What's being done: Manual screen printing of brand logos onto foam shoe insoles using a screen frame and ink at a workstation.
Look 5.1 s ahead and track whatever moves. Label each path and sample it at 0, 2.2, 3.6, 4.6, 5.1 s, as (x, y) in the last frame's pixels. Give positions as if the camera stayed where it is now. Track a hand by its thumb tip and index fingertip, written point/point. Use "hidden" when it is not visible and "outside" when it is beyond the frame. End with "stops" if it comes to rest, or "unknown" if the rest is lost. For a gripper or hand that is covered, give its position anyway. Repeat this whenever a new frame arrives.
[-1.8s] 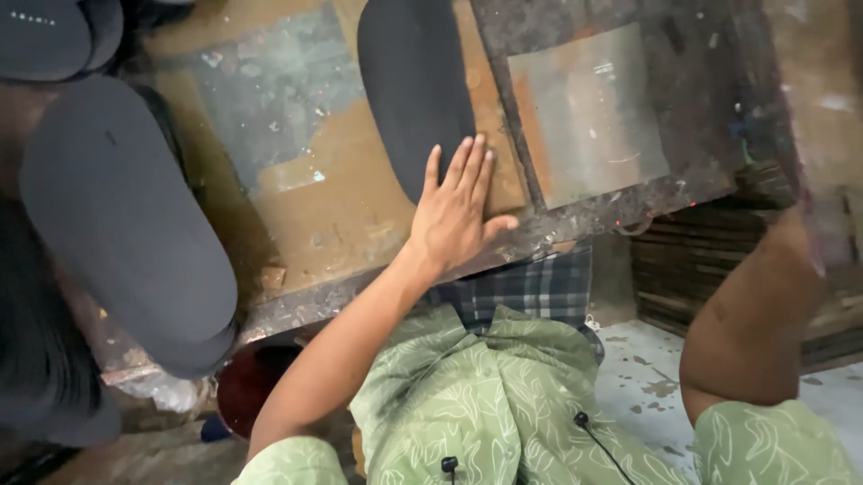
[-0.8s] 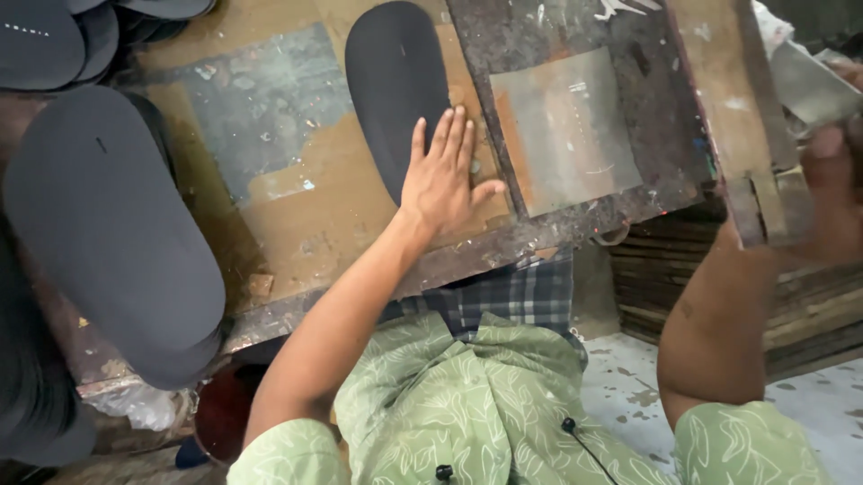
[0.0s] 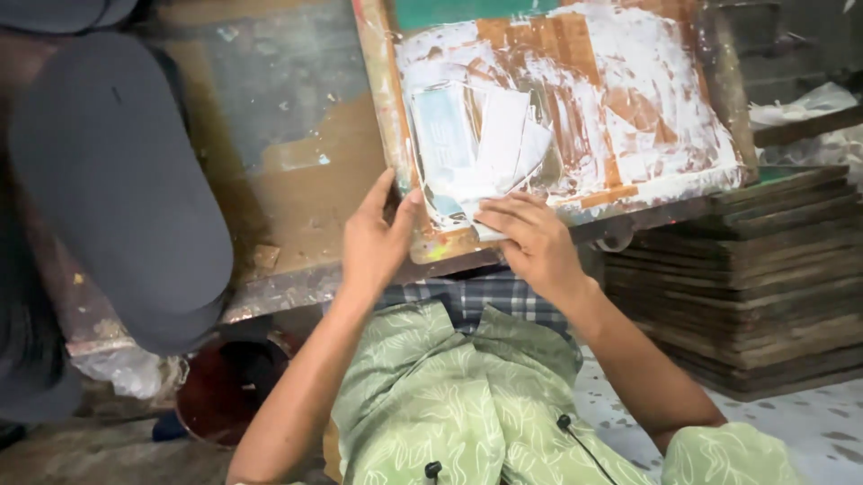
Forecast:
wooden screen printing frame: (553, 108) (695, 122) (567, 120) (652, 104) (667, 116)
small ink-covered squeegee: (496, 220) (759, 106) (470, 141) (731, 139) (751, 133)
black foam insole: (121, 175) (307, 149) hidden (443, 97) (300, 69)
left hand: (418, 198)/(387, 176) (398, 238)/(379, 200) (433, 217)/(391, 179) (408, 98)/(390, 96) (155, 92)/(70, 60)
right hand: (507, 227)/(481, 212) (787, 162)/(801, 127) (482, 159)/(462, 142) (747, 192)/(775, 164) unknown

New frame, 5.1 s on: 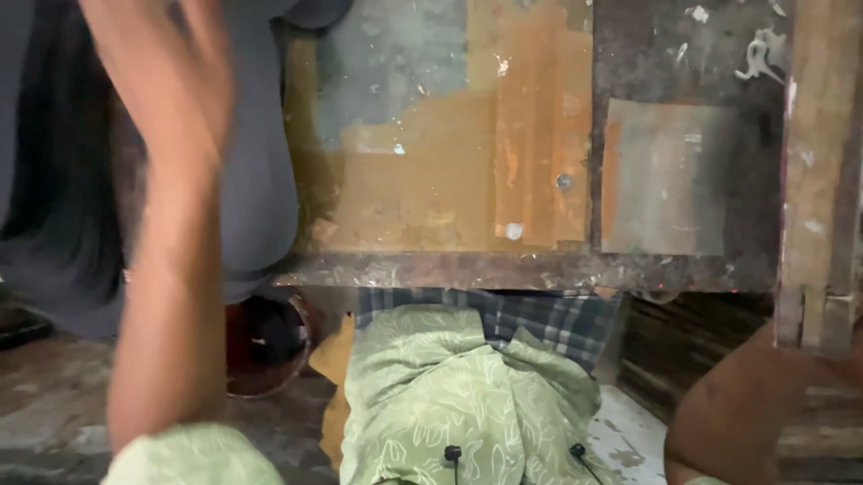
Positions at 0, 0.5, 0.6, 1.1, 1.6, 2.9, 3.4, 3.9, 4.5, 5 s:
wooden screen printing frame: (774, 175) (788, 191) (791, 194) (814, 219) (655, 157) (790, 171) hidden hidden (821, 226) (674, 162)
small ink-covered squeegee: outside outside outside outside (570, 253) outside hidden hidden outside (597, 251)
black foam insole: (393, 53) outside stops
black foam insole: (254, 148) (417, 140) (490, 133) (542, 119) hidden (523, 109) (423, 55) outside stops
black foam insole: hidden (225, 147) (225, 147) (225, 147) (225, 147) (225, 147) (225, 147) (324, 155) (539, 119) hidden
left hand: (267, 51)/(201, 7) (450, 235)/(446, 194) (525, 233)/(512, 179) (587, 275)/(570, 199) (493, 208)/(464, 172) (490, 104)/(478, 92) unknown

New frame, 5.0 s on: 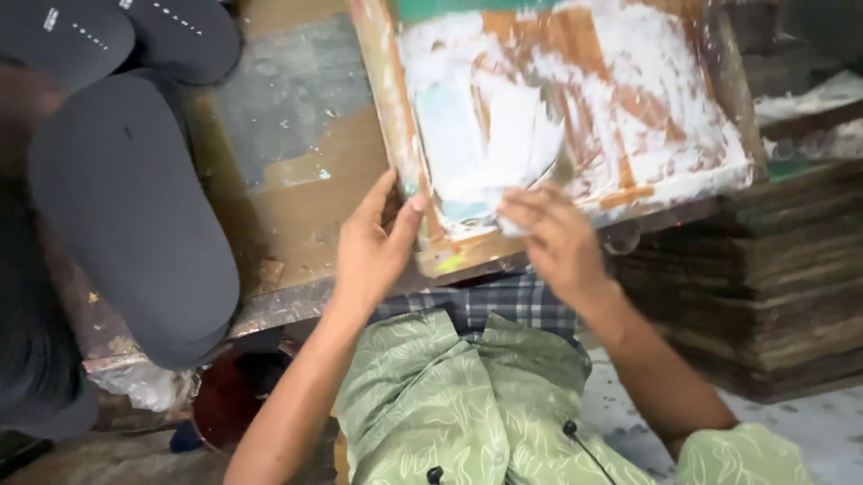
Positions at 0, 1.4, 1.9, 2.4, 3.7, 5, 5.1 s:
wooden screen printing frame: (556, 115) (643, 112) (683, 90) (670, 115) (544, 108) (702, 90) (701, 95)
small ink-covered squeegee: (515, 216) (738, 132) (759, 102) (752, 97) (484, 197) (806, 91) (803, 94)
black foam insole: hidden (429, 105) (336, 79) (178, 36) stops
black foam insole: (132, 213) (132, 213) (132, 213) (260, 163) hidden (434, 95) (425, 89)
left hand: (421, 198)/(396, 167) (394, 105)/(381, 103) unknown
right hand: (529, 220)/(505, 202) (756, 184)/(787, 153) (786, 177)/(783, 158) (783, 154)/(791, 119) (500, 214)/(479, 193) (784, 215)/(803, 197) unknown

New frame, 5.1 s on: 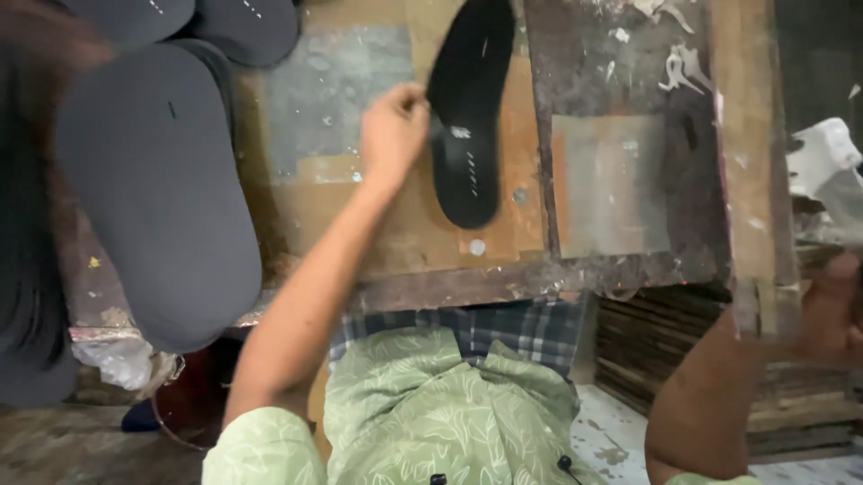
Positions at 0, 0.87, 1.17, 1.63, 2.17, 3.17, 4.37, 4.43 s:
wooden screen printing frame: (743, 164) (729, 193) (724, 202) (730, 210) (731, 202) (714, 202) (592, 163) (584, 158)
small ink-covered squeegee: (843, 179) (827, 193) (822, 198) (832, 195) (826, 185) (808, 190) (545, 155) (544, 169)
black foam insole: (469, 115) (259, 22) stops
black foam insole: (159, 191) (351, 171) (457, 101) (467, 152) (471, 92) (474, 123) hidden hidden
left hand: (415, 90)/(413, 84) (405, 256)/(400, 215) (533, 201)/(503, 143) (537, 278)/(515, 208) (538, 205)/(519, 137) (535, 251)/(522, 181) (416, 209)/(419, 184) (413, 208)/(418, 183)

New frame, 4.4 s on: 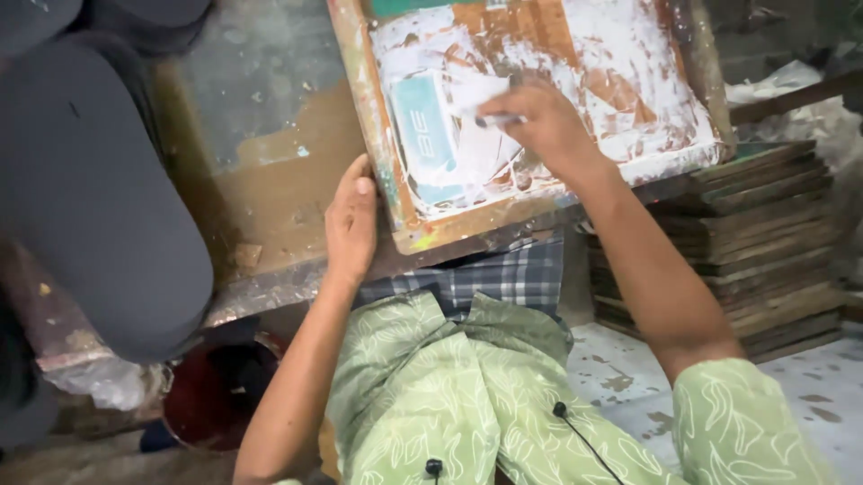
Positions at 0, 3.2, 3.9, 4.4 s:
wooden screen printing frame: (529, 94) (652, 88) (617, 103) (527, 75)
small ink-covered squeegee: (492, 115) (728, 70) (682, 90) (452, 145)
black foam insole: (100, 195) (367, 112) (410, 68) hidden
left hand: (363, 177)/(366, 153) (442, 200)/(416, 158) (486, 209)/(463, 138) (405, 190)/(362, 159)
right hand: (499, 128)/(482, 113) (756, 112)/(768, 73) (691, 128)/(703, 94) (463, 153)/(442, 137)

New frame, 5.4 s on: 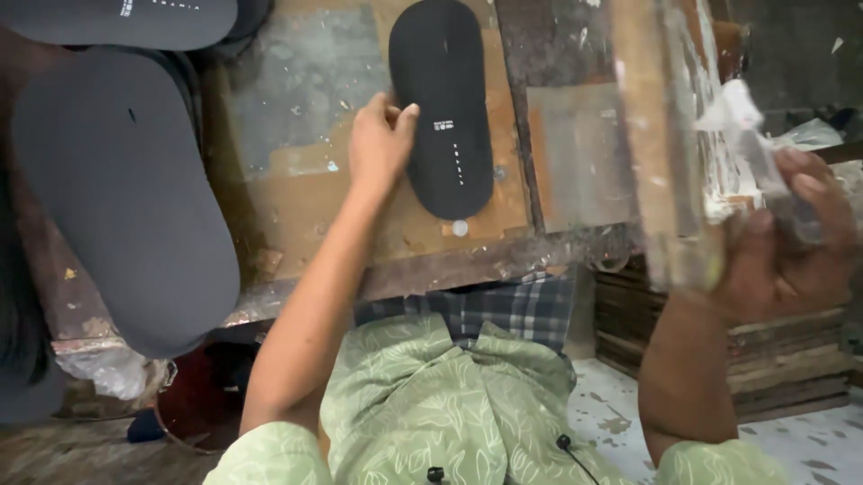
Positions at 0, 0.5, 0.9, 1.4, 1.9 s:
wooden screen printing frame: (674, 135) (735, 126) (730, 147) (722, 180) (668, 165)
small ink-covered squeegee: (762, 162) (796, 140) (801, 152) (811, 171) (739, 164)
black foam insole: (441, 108) (312, 73) (148, 28) stops
black foam insole: (125, 195) (125, 195) (192, 209) (447, 91) (461, 115)
right hand: (778, 210)/(804, 191) (822, 210)/(847, 185) unknown

